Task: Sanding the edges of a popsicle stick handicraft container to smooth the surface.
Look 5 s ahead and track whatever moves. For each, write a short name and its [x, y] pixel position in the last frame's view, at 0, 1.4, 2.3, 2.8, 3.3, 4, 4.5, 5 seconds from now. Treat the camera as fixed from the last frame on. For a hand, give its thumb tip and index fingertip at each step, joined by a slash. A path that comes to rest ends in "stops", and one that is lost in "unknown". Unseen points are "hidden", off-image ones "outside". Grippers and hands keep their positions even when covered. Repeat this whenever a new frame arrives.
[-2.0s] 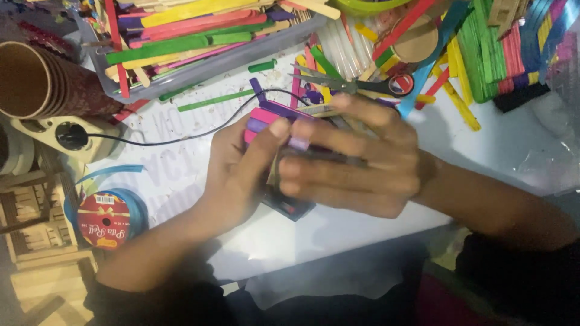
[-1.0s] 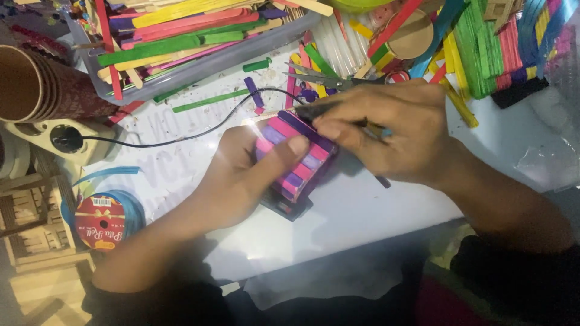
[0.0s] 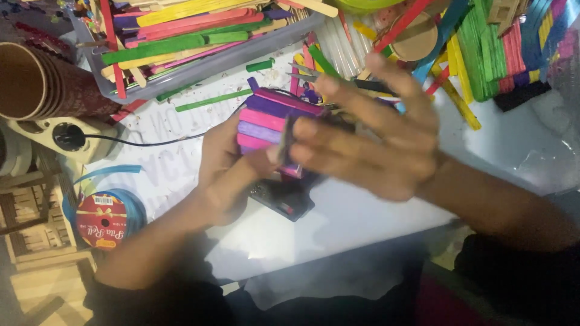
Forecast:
pink and purple popsicle stick container: [275, 131] [272, 115] [283, 134] [277, 105] [288, 124] [292, 124] [285, 134] [286, 140]
dark sandpaper piece: [290, 140] [367, 107] [315, 122] [357, 114] [344, 113] [339, 131] [334, 146] [335, 134]
left hand: [277, 155]/[290, 124] [300, 142]/[292, 113] [283, 138]/[301, 137] [277, 118]/[294, 110] [314, 148]/[317, 130] [314, 149]/[318, 127] [297, 140]/[308, 128] [295, 135]/[307, 129]
right hand: [279, 164]/[303, 150] [362, 113]/[377, 97] [309, 123]/[316, 115] [378, 101]/[352, 103] [325, 167]/[335, 121] [339, 159]/[336, 135] [327, 142]/[322, 136] [323, 135]/[324, 141]

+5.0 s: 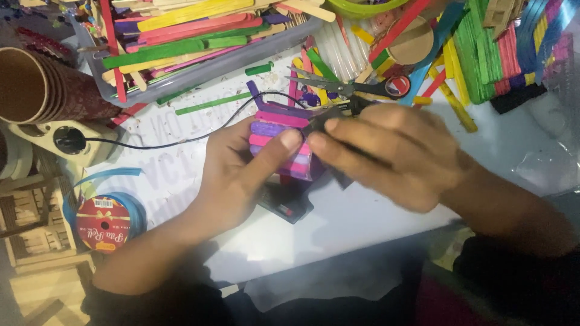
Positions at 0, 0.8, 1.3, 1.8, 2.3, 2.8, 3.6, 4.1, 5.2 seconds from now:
pink and purple popsicle stick container: [284, 142] [286, 142] [290, 134] [286, 121] [285, 127] [283, 128] [274, 115] [288, 135] [291, 109]
dark sandpaper piece: [332, 136] [338, 135] [360, 111] [341, 132] [340, 144] [338, 147] [326, 166] [342, 114] [355, 83]
left hand: [292, 137]/[304, 132] [288, 140]/[301, 133] [290, 160]/[305, 150] [291, 138]/[302, 140] [279, 132]/[291, 156] [279, 132]/[297, 150] [259, 117]/[281, 126] [313, 196]/[301, 167] [319, 168]/[290, 129]
right hand: [320, 137]/[321, 143] [324, 130]/[318, 119] [327, 124]/[348, 107] [351, 139]/[332, 121] [326, 136]/[319, 138] [323, 137]/[317, 141] [291, 158]/[301, 161] [367, 121]/[326, 97] [373, 84]/[369, 83]

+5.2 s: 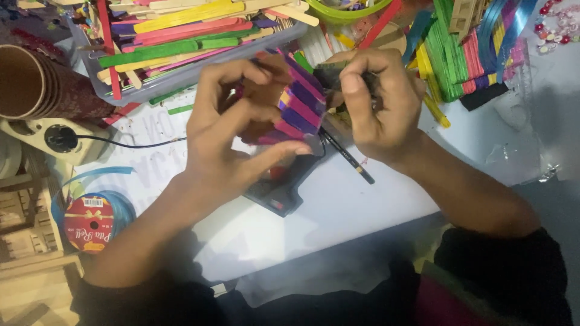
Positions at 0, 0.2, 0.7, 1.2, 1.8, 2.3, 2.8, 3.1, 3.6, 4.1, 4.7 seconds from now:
pink and purple popsicle stick container: [281, 98] [277, 95] [276, 92] [281, 95] [293, 96] [312, 129] [338, 115] [307, 116] [291, 101] [290, 110] [310, 89]
dark sandpaper piece: [337, 76] [334, 90] [357, 55] [336, 100] hidden hidden hidden hidden hidden hidden hidden
left hand: [307, 152]/[280, 117] [306, 148]/[274, 111] [302, 148]/[266, 110] [309, 150]/[280, 115] [300, 139]/[280, 103] [327, 176]/[299, 80] [223, 120]/[250, 97] [286, 118]/[286, 66] [289, 123]/[278, 59] [299, 151]/[258, 39] [291, 131]/[276, 61]
right hand: [353, 77]/[350, 77] [313, 132]/[320, 87] [362, 54]/[355, 59] [325, 107]/[332, 100] [305, 136]/[300, 66] [289, 175]/[311, 69] [308, 141]/[338, 79] [278, 137]/[308, 61] [284, 168]/[324, 35] [291, 154]/[310, 89] [302, 116]/[331, 47]

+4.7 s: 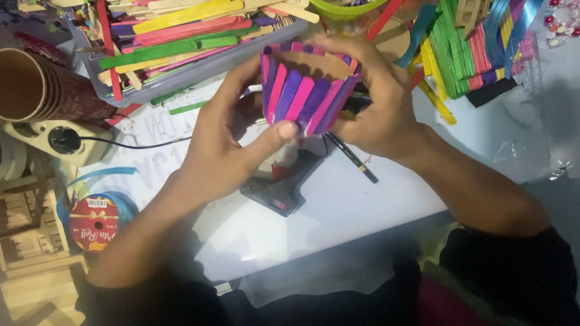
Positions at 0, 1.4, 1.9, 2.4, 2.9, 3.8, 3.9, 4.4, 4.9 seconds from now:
pink and purple popsicle stick container: [306, 89] [325, 115] [234, 155] [43, 226] [71, 231] [60, 232] stops
paper cup with red, green and yellow sticks: [390, 39] [390, 39] [390, 39] [390, 39] [388, 42] [386, 47] [369, 74] [254, 97] [244, 101]
black and red scissors: hidden hidden [338, 95] [338, 95] [338, 95] [338, 95] [338, 95] [338, 95] [358, 90]
left hand: [290, 131]/[274, 60] [316, 183]/[274, 55] [275, 199]/[182, 105] [98, 224]/[27, 217] [89, 252]/[47, 242] [272, 137]/[267, 113] [288, 137]/[275, 90] [290, 123]/[266, 53] [264, 146]/[252, 69]
right hand: [302, 115]/[330, 44] [331, 161]/[312, 84] [306, 212]/[317, 79] [296, 164]/[295, 105] [327, 113]/[335, 62] [390, 60]/[397, 48] [388, 79]/[393, 66] [369, 97]/[359, 67] [387, 116]/[379, 73]

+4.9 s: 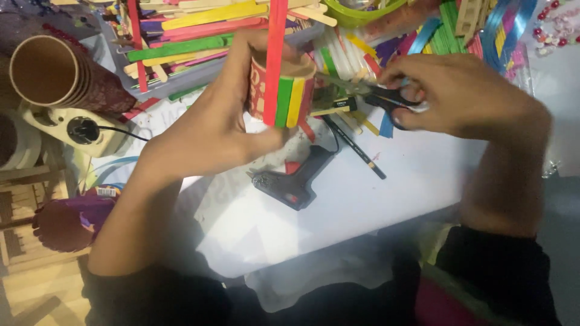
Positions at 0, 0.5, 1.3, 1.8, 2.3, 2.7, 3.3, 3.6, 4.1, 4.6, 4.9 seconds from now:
paper cup with red, green and yellow sticks: [281, 89] [268, 82] [277, 78] [284, 83] [307, 112] [319, 82] [323, 81] [242, 55] [204, 59] [236, 100] [208, 76]
black and red scissors: [370, 91] [399, 67] [413, 60] [377, 84] [364, 70] stops
cream utility knife: [331, 109] [331, 109] [331, 109] [331, 109] [331, 109] [331, 109] [331, 109] [331, 109] [331, 109] [301, 109] [351, 73]
left hand: [297, 131]/[294, 58] [236, 71]/[270, 48] [252, 76]/[285, 36] [258, 81]/[290, 49] [295, 104]/[304, 61] [317, 106]/[298, 115] [319, 106]/[315, 109] [239, 51]/[239, 66] [191, 40]/[188, 65] [248, 94]/[227, 90] [216, 76]/[201, 66]
right hand: [396, 116]/[388, 76] [434, 115]/[420, 49] [385, 97]/[396, 24] [396, 119]/[383, 57] [346, 126]/[345, 101] [338, 126]/[341, 112] [343, 104]/[336, 124] [350, 90]/[344, 86] [323, 116]/[320, 86] [327, 123]/[314, 97] [363, 86]/[361, 69]

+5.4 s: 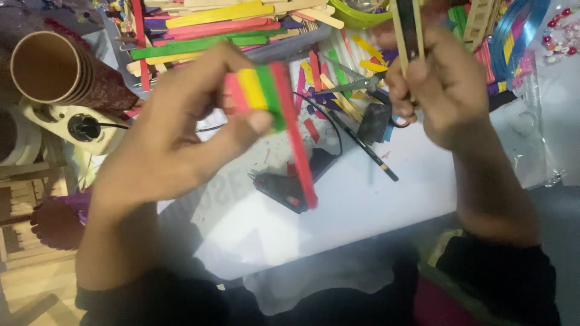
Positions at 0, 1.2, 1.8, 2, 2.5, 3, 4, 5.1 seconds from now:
paper cup with red, green and yellow sticks: [258, 95] [300, 124] [298, 129] [297, 130] [300, 122] [298, 123] [298, 131] [298, 134]
cream utility knife: [410, 36] [348, 104] [362, 127] [358, 119] [349, 108] [346, 109] [348, 117] [349, 111]
left hand: [265, 120]/[250, 111] [326, 157]/[302, 138] [325, 167]/[305, 145] [324, 172]/[305, 140] [328, 156]/[310, 130] [319, 156]/[306, 134] [317, 171]/[287, 148] [318, 171]/[282, 149]
right hand: [405, 70]/[379, 49] [390, 155]/[354, 151] [389, 161]/[382, 150] [388, 148]/[380, 130] [370, 152]/[361, 153] [376, 156]/[359, 153] [378, 162]/[357, 158] [401, 131]/[357, 159]

